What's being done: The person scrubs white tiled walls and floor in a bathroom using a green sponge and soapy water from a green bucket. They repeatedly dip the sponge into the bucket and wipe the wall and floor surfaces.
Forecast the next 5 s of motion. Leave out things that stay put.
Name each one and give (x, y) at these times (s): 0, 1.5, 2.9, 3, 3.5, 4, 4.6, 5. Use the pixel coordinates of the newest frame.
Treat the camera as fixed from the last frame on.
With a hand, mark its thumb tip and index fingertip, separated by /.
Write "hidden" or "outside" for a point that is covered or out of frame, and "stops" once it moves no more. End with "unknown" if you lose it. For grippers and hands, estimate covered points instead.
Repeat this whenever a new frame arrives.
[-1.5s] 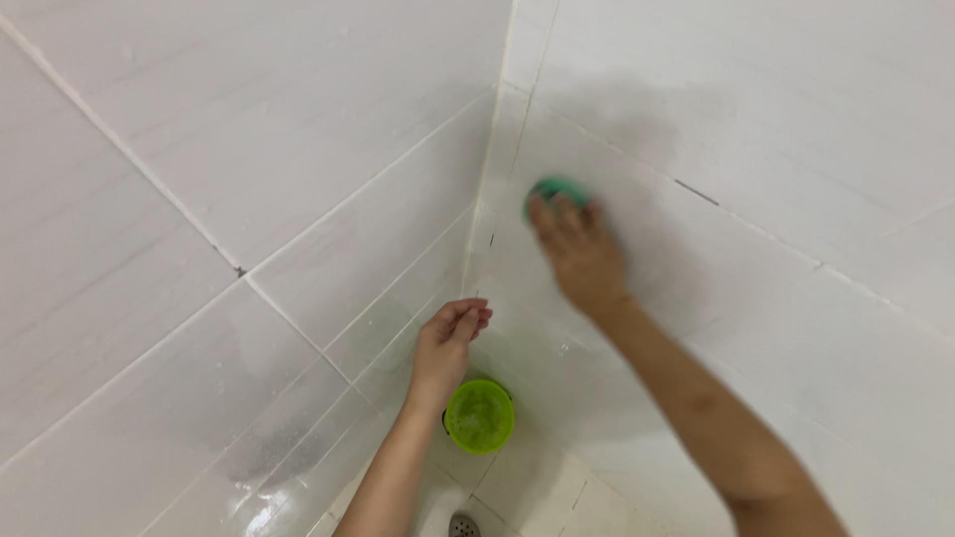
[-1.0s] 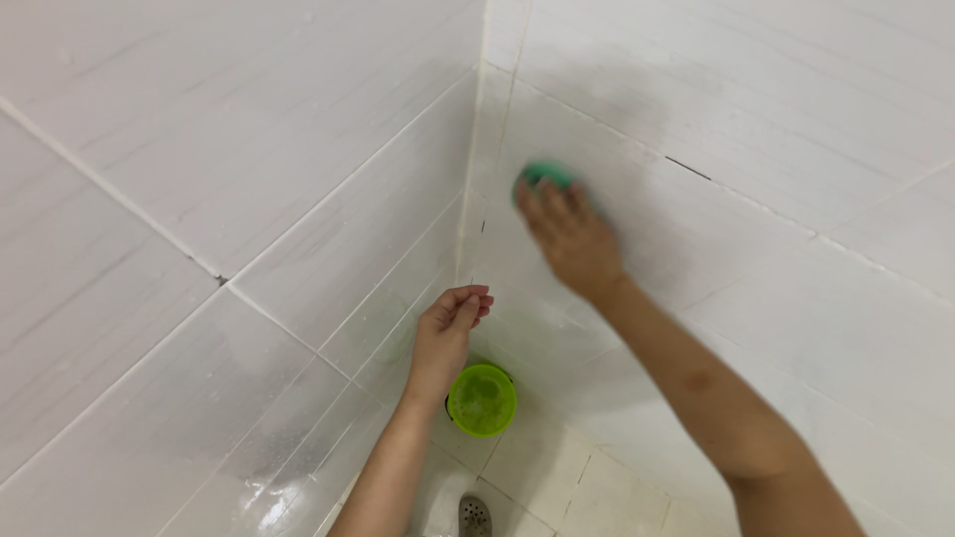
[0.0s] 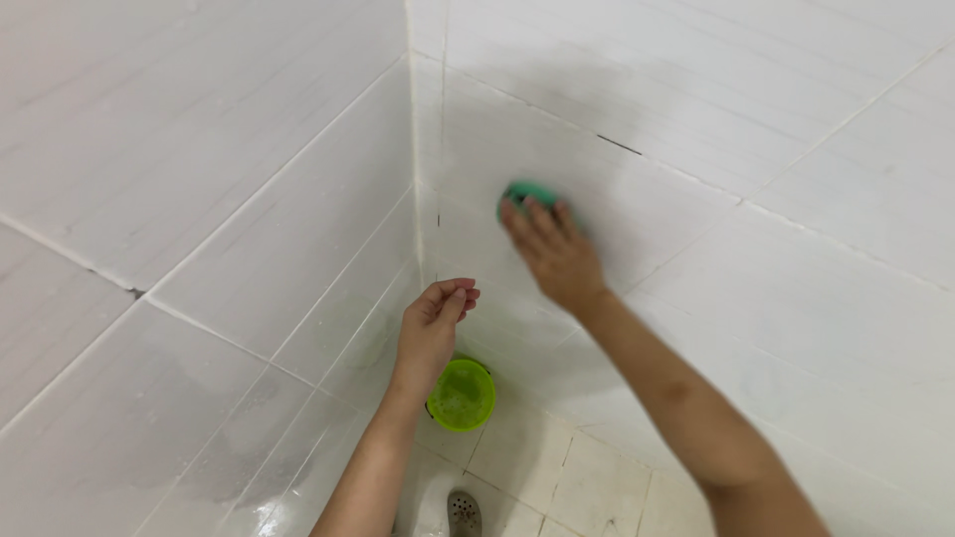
green sponge: (531, 206) (742, 220) (477, 243) (472, 277) (463, 213) (434, 283) (448, 211) (432, 262)
left hand: (460, 293)/(472, 285) (485, 284)/(497, 278) (353, 326)/(368, 317) (353, 326)/(368, 318) (348, 329)/(364, 322) (360, 335)/(374, 327) (373, 337)/(387, 330) (389, 344)/(402, 338)
right hand: (527, 243)/(509, 211) (728, 253)/(707, 221) (478, 276)/(458, 252) (477, 305)/(455, 286) (464, 245)/(439, 227) (432, 312)/(416, 294) (444, 241)/(418, 220) (430, 298)/(416, 279)

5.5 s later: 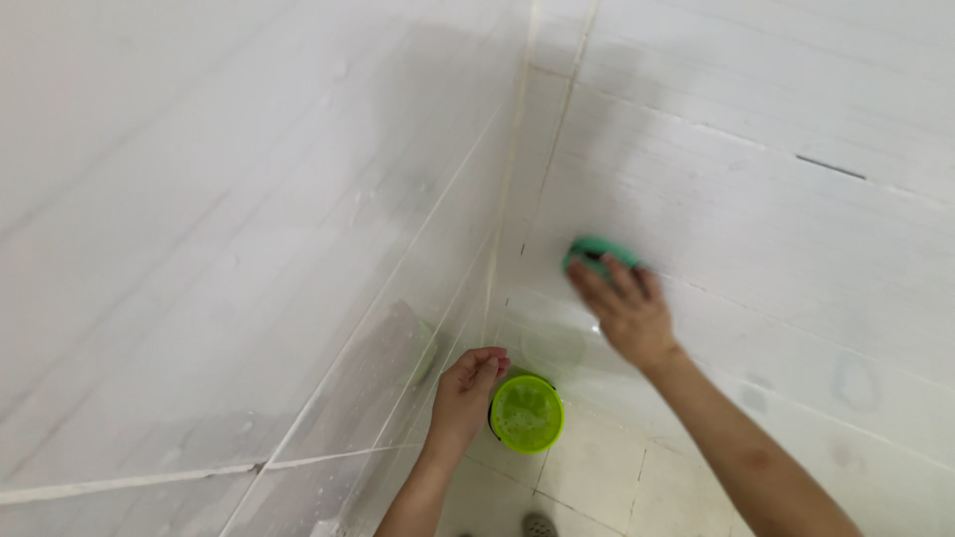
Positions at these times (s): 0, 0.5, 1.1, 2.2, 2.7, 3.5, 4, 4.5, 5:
green sponge: (601, 258) (544, 258) (788, 294) (885, 323) (693, 332) (638, 382) (558, 443) (513, 455) (496, 459)
left hand: (493, 362)/(504, 354) (512, 359)/(524, 353) (568, 366)/(578, 361) (585, 405)/(595, 398) (543, 412)/(551, 404) (515, 439)/(524, 432) (507, 446)/(515, 438) (486, 456)/(494, 448) (479, 455)/(487, 448)
right hand: (608, 294)/(574, 269) (545, 296)/(526, 274) (776, 327)/(744, 301) (876, 362)/(834, 328) (691, 356)/(661, 334) (635, 399)/(614, 386) (554, 457)/(555, 419) (517, 475)/(510, 436) (493, 477)/(497, 445)

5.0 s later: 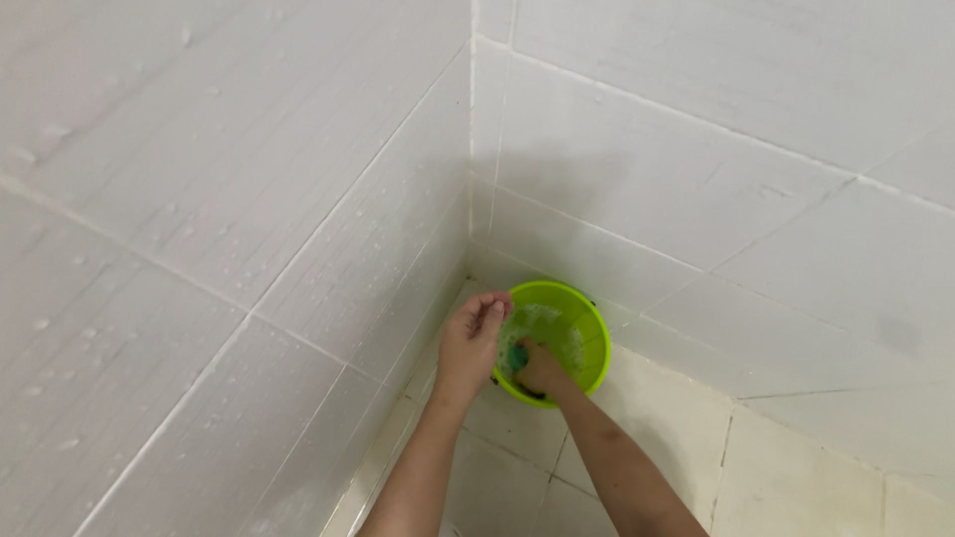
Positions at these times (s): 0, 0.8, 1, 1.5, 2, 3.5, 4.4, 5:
green sponge: (518, 358) (544, 346) (598, 266) outside (660, 145) outside outside (632, 18)
left hand: (498, 306)/(507, 300) (510, 309)/(518, 302) (507, 310)/(515, 304) (504, 303)/(513, 299) (507, 300)/(514, 294) (557, 221)/(565, 217) (538, 213)/(548, 209) (535, 219)/(543, 216)
right hand: (514, 377)/(518, 344) (568, 328)/(536, 326) (590, 269)/(605, 231) outside (668, 181)/(638, 142) (779, 63)/outside outside (640, 76)/(589, 26)

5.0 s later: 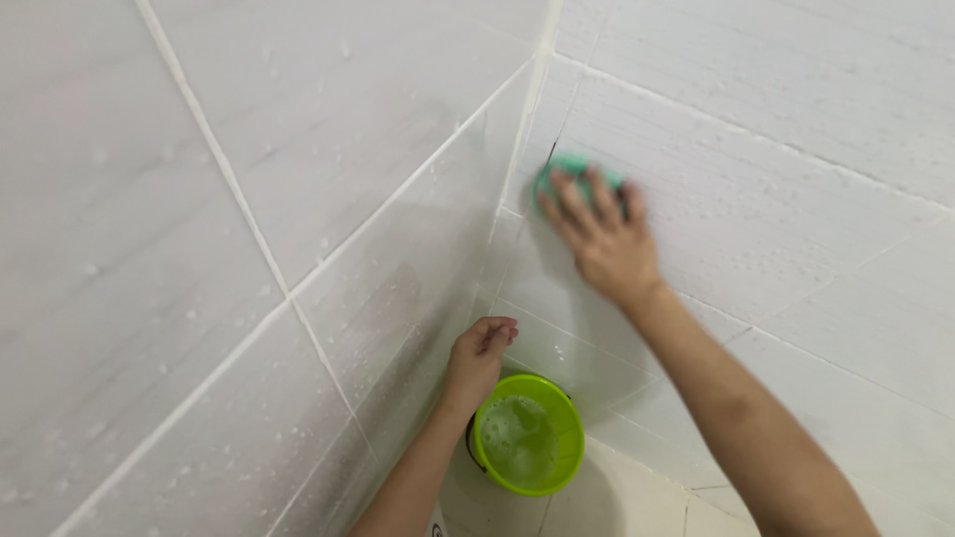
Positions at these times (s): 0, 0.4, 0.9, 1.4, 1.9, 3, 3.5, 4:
green sponge: (579, 185) (564, 109) (500, 296) (553, 201) (500, 289) (510, 447) (552, 373) (541, 254)
left hand: (505, 330)/(513, 327) (490, 333)/(499, 329) (456, 362)/(466, 356) (465, 370)/(473, 365) (467, 371)/(477, 367) (474, 373)/(483, 367) (466, 378)/(475, 373) (465, 379)/(475, 376)
right hand: (588, 225)/(546, 189) (572, 151)/(539, 107) (500, 327)/(478, 300) (556, 230)/(520, 198) (498, 316)/(477, 295) (505, 434)/(511, 421) (575, 362)/(555, 345) (540, 280)/(518, 260)

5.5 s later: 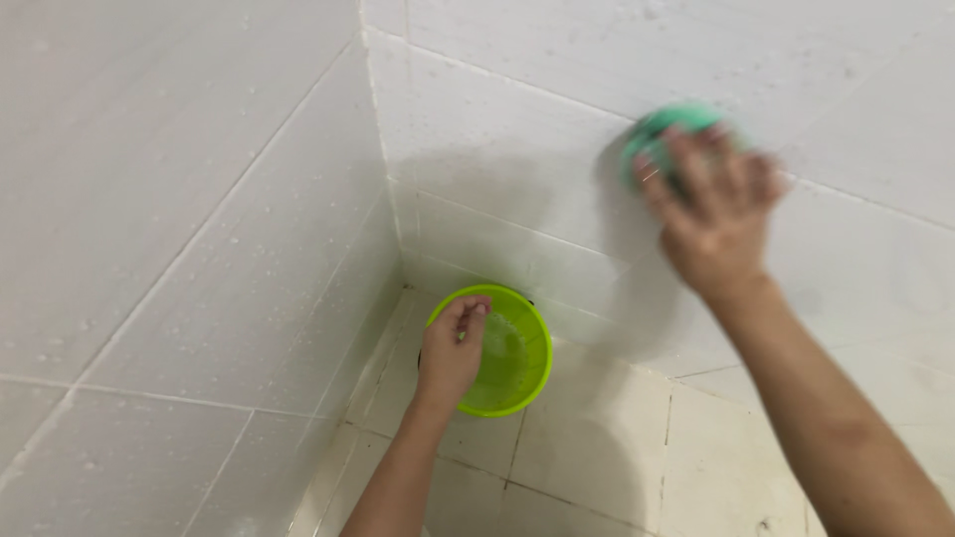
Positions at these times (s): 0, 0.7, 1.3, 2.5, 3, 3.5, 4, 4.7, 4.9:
green sponge: (680, 149) (613, 218) (625, 228) (598, 284) (585, 241) (582, 248) (558, 253) (518, 192) (503, 244)
lime green bucket: (488, 351) (488, 351) (488, 351) (484, 341) (483, 355) (459, 427) (468, 438) stops
left hand: (480, 307)/(486, 301) (526, 309)/(529, 302) (522, 302)/(525, 295) (431, 321)/(421, 282) (424, 328)/(437, 291) (433, 364)/(465, 343) (443, 306)/(444, 290) (426, 292)/(429, 284) (421, 294)/(425, 286)
right hand: (676, 177)/(638, 155) (612, 255)/(579, 232) (620, 259)/(591, 240) (607, 311)/(572, 290) (582, 271)/(551, 249) (587, 281)/(551, 259) (563, 281)/(531, 261) (524, 226)/(490, 204) (506, 275)/(480, 254)

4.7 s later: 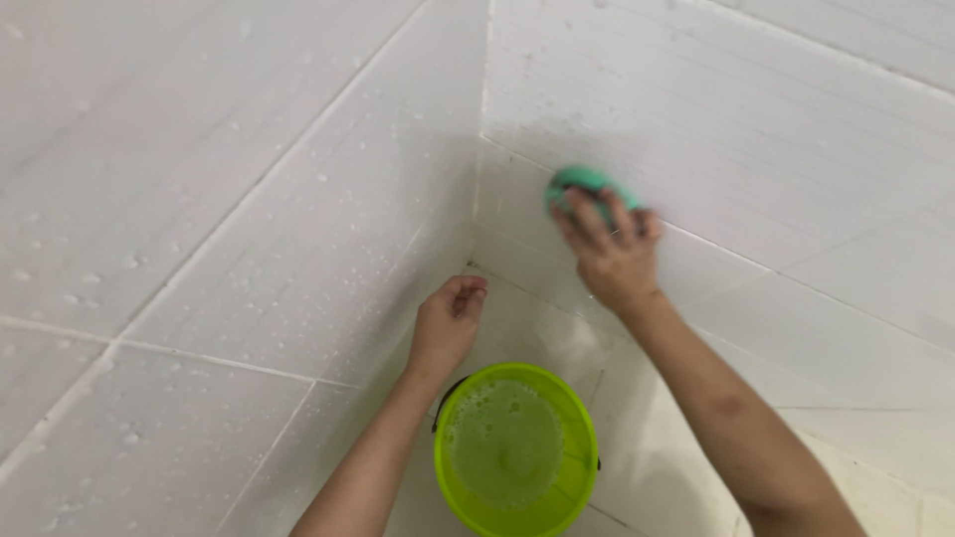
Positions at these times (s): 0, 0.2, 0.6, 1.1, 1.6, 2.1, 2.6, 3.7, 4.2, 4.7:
green sponge: (589, 197) (558, 250) (588, 246) (512, 200) (537, 175) (507, 192) (504, 210) (491, 241) (581, 295) (548, 273)
left hand: (480, 293)/(483, 284) (475, 294)/(479, 285) (468, 292)/(471, 284) (466, 293)/(471, 285) (466, 293)/(471, 283) (476, 296)/(480, 287) (494, 305)/(498, 299) (465, 306)/(468, 296) (475, 301)/(480, 293) (478, 306)/(482, 297)
right hand: (591, 233)/(559, 207) (558, 282)/(533, 258) (590, 276)/(563, 255) (513, 234)/(490, 210) (533, 210)/(508, 185) (506, 226)/(486, 204) (508, 247)/(488, 225) (496, 275)/(487, 257) (592, 325)/(570, 305) (553, 308)/(547, 294)

